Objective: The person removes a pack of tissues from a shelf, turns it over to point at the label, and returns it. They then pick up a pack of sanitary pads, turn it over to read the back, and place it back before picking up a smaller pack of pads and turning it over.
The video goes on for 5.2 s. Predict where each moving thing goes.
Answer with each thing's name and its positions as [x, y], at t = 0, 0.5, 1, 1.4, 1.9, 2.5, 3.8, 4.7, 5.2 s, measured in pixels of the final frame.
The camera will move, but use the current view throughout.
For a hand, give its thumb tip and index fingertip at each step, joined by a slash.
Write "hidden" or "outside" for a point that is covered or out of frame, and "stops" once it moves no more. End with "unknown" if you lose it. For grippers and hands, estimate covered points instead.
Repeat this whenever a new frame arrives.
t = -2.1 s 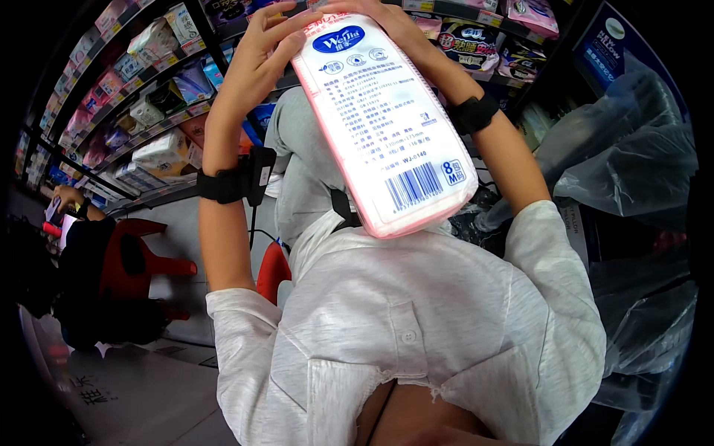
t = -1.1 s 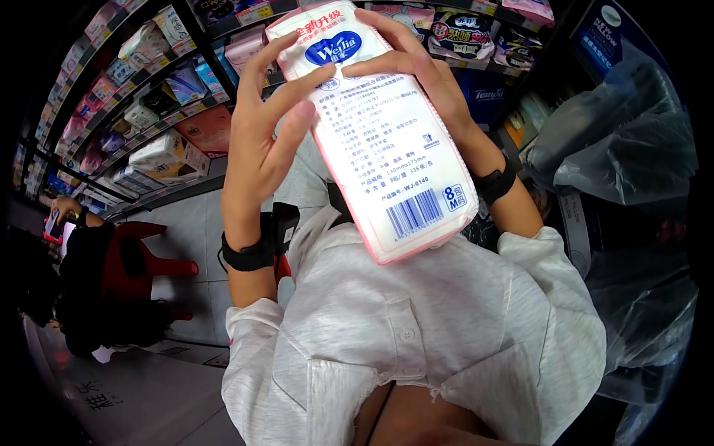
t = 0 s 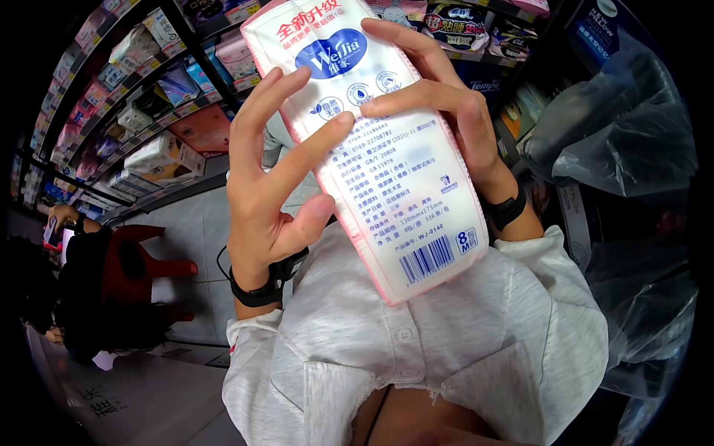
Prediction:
pink Weijia tissue pack: [371, 145] [363, 131] [366, 138] [365, 136] [360, 127] [315, 129] [303, 147] [360, 209] [363, 190]
left hand: [337, 196]/[344, 121] [346, 193]/[354, 125] [361, 228]/[368, 154] [373, 239]/[373, 162] [383, 264]/[386, 182] [298, 231]/[291, 162] [246, 172]/[224, 108] [325, 303]/[345, 253] [267, 219]/[246, 136]
right hand: [482, 104]/[370, 111] [465, 109]/[368, 118] [486, 148]/[391, 156] [489, 154]/[394, 154] [500, 175]/[403, 166] [407, 182]/[356, 130] [391, 73]/[382, 37] [459, 216]/[453, 202] [444, 100]/[429, 85]

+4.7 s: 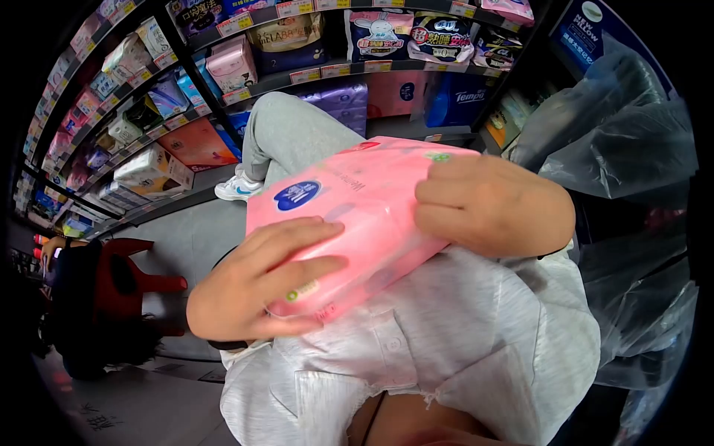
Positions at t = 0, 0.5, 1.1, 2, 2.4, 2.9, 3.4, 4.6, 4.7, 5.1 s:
pink Weijia tissue pack: [351, 223] [350, 206] [451, 75] [398, 95] [395, 96] [401, 95] [384, 99] [399, 104] stops
blue and purple sanitary pad pack: [167, 98] [167, 98] [167, 98] [167, 98] [167, 98] [167, 98] [167, 98] [170, 96] [168, 101] [170, 121]
left hand: [319, 315]/[337, 266] [262, 234]/[241, 152] [259, 214]/[257, 157] [295, 160]/[295, 170] [300, 149]/[299, 159] [296, 148]/[296, 157] [294, 136]/[292, 153] [157, 101]/[159, 82] [157, 108]/[157, 91] [158, 126]/[157, 133]
right hand: [447, 226]/[441, 214] [430, 115]/[416, 101] [470, 15]/[463, 10] [420, 74]/[419, 73] [390, 97]/[395, 84] [385, 101]/[388, 88] [383, 101]/[384, 88] [396, 146]/[389, 118] [393, 151]/[388, 125] [317, 97]/[305, 74]

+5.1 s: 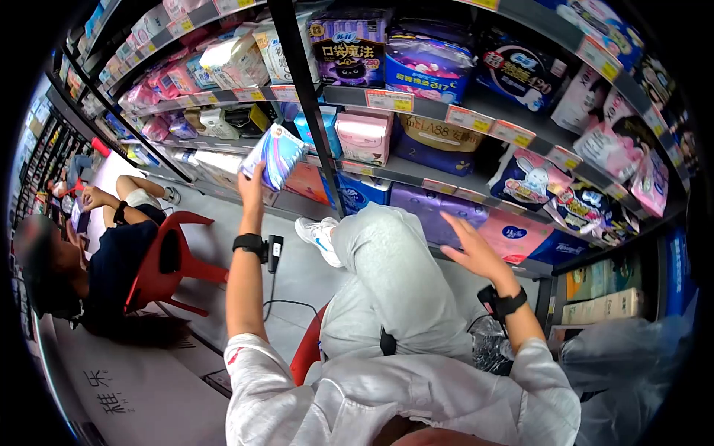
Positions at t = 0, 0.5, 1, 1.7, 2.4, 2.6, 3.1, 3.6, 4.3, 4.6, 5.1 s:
blue and purple sanitary pad pack: [274, 157] [361, 314] outside outside outside [387, 414] [384, 407] [383, 400] [379, 392] [384, 384] [389, 386]
left hand: [259, 160]/[255, 161] [288, 288]/[300, 243] [336, 443]/[306, 400] outside outside/[297, 443] [394, 428]/[383, 390] [352, 417]/[322, 360] [385, 415]/[356, 374] [355, 404]/[355, 366] [341, 393]/[358, 359] [312, 375]/[352, 359]
right hand: [445, 249]/[445, 211] [382, 347]/[449, 280] outside outside outside outside/[439, 427] [416, 440]/[464, 396] [393, 425]/[417, 371] [409, 409]/[422, 362] [415, 390]/[425, 347] [416, 395]/[424, 350]

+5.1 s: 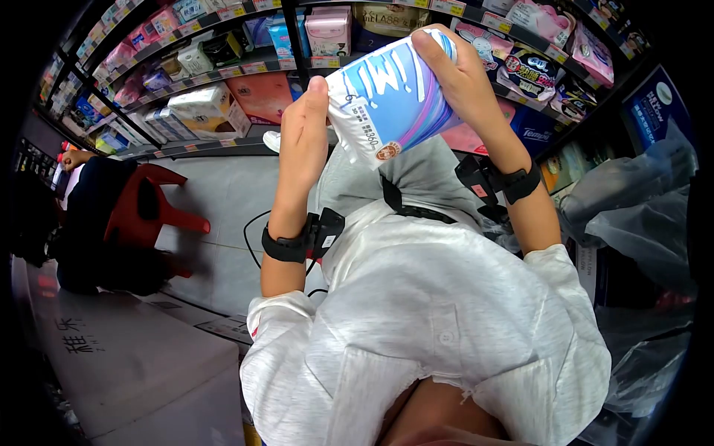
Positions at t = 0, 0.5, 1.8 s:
blue and purple sanitary pad pack: [393, 98] [393, 99] [306, 84]
left hand: [313, 75]/[349, 94] [317, 77]/[350, 93] [317, 100]/[296, 82]
right hand: [415, 36]/[411, 49] [414, 35]/[409, 50] [304, 84]/[307, 57]

